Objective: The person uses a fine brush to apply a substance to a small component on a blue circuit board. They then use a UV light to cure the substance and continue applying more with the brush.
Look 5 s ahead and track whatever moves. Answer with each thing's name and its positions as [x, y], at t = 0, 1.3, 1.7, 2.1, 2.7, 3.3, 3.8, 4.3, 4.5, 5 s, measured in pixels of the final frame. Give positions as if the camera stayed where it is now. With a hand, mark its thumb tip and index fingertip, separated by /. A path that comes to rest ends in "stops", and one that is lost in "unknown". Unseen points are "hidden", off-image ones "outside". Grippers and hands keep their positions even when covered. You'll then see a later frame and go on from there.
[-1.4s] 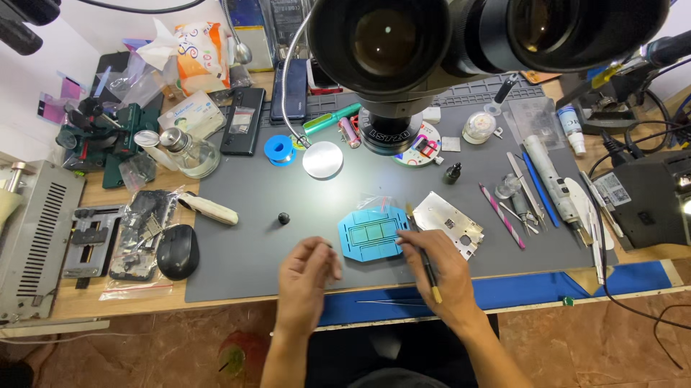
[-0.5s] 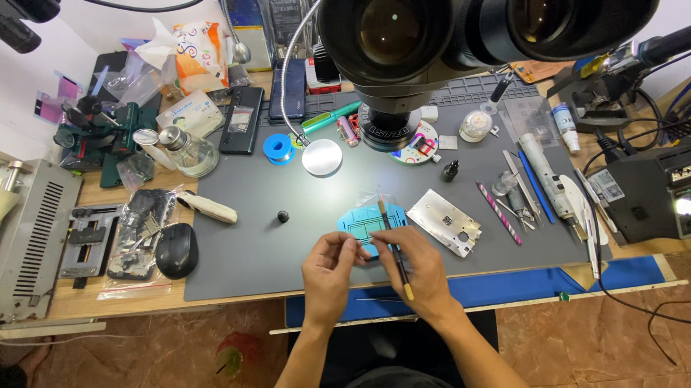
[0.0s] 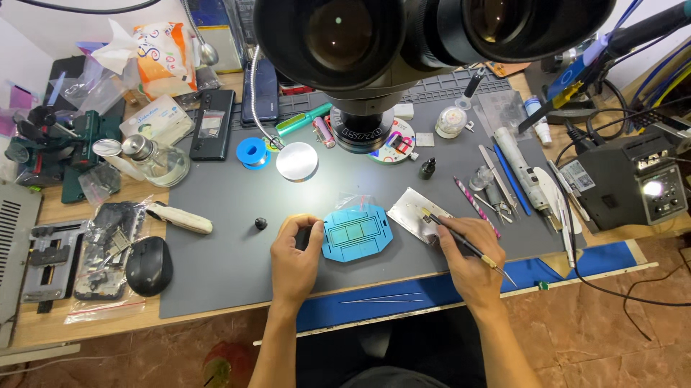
black and gold fine brush: [466, 244] [402, 234] [393, 233] [392, 235] stops
right hand: [440, 225]/[440, 218] [368, 226]/[367, 215] [357, 223]/[358, 219] [359, 226]/[361, 221] [359, 228]/[361, 223] [357, 228]/[359, 222] [357, 227]/[359, 223] [355, 227]/[359, 223] [355, 228]/[357, 223] [360, 231]/[361, 226]

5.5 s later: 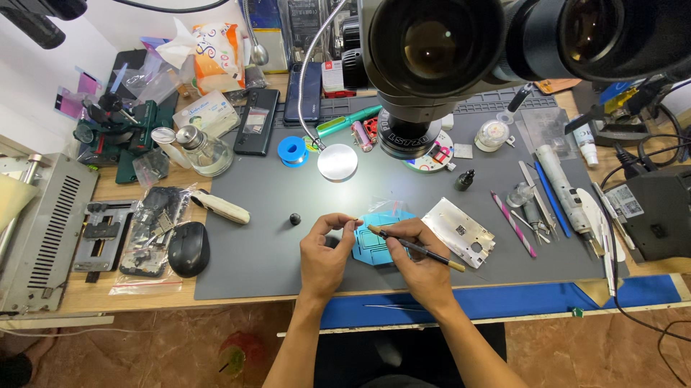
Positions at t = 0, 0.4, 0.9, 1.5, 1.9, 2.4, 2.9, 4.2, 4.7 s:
black and gold fine brush: [421, 250] [420, 250] [423, 248] [421, 247] [420, 247] [421, 247] [421, 248] [511, 249] [595, 231]
right hand: [387, 238]/[388, 230] [386, 237]/[386, 229] [391, 236]/[392, 231] [388, 234]/[390, 230] [387, 234]/[388, 229] [388, 235]/[390, 229] [388, 235]/[389, 229] [473, 226]/[474, 231] [568, 238]/[553, 264]

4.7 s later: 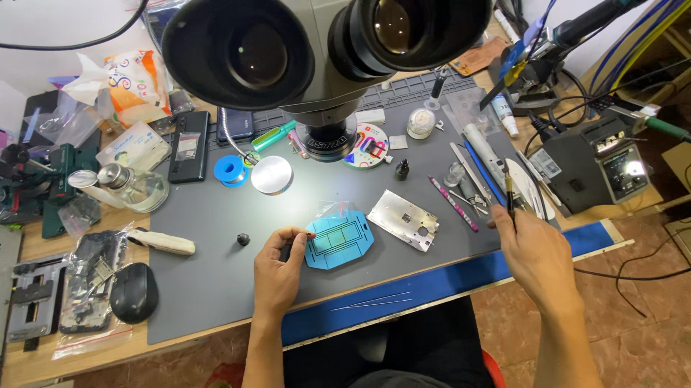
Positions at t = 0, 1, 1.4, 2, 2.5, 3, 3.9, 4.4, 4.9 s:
black and gold fine brush: [510, 198] [516, 217] stops
small white UV light: [370, 116] [373, 128] [374, 133] [299, 237] [303, 233] [305, 232] stops
right hand: [498, 208]/[493, 234] [364, 117]/[362, 110] [373, 132]/[378, 107] [299, 235]/[306, 222] [305, 228]/[307, 219] [306, 228]/[306, 221] [304, 219]/[314, 229] stops

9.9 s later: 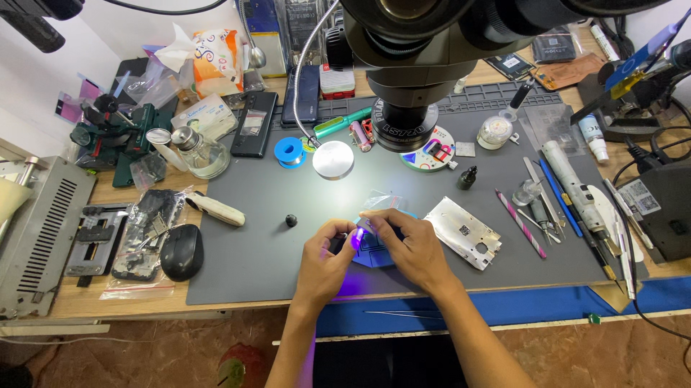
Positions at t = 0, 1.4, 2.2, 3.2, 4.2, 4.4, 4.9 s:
small white UV light: [363, 223] [362, 223] [362, 223] [360, 223] [361, 223] [362, 223] [374, 194]
left hand: [360, 231]/[361, 235] [364, 232]/[362, 234] [361, 231]/[361, 235] [362, 233]/[360, 233] [360, 235]/[360, 233] [361, 234]/[361, 233] [345, 229]/[350, 233]
right hand: [370, 214]/[363, 223] [369, 219]/[363, 222] [368, 218]/[361, 219] [367, 222]/[362, 219] [363, 225]/[363, 214] [364, 228]/[364, 213] [372, 201]/[376, 184]

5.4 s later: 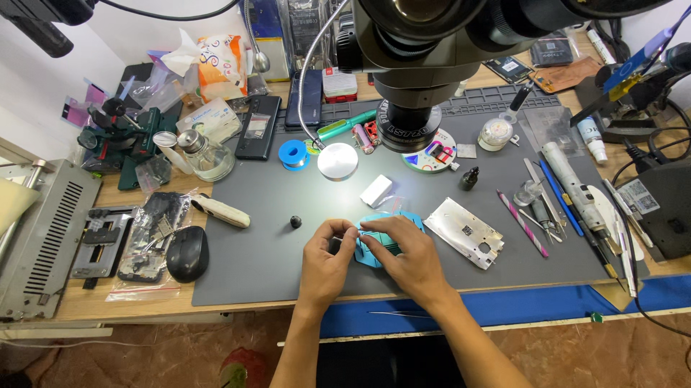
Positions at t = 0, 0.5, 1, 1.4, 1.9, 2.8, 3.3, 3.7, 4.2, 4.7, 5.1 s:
black and gold fine brush: [597, 252] [597, 252] [597, 252] [597, 252] [597, 252] [597, 252] [593, 239] [628, 245] [516, 253] [505, 254] [499, 254]
right hand: [364, 238]/[361, 226] [369, 233]/[368, 228] [375, 238]/[377, 225] [562, 238]/[560, 224] [546, 240]/[536, 230] [639, 231]/[630, 221] [597, 245]/[598, 253] [585, 271]/[608, 244] [492, 239]/[489, 232] [484, 243]/[482, 235] [480, 243]/[479, 233]

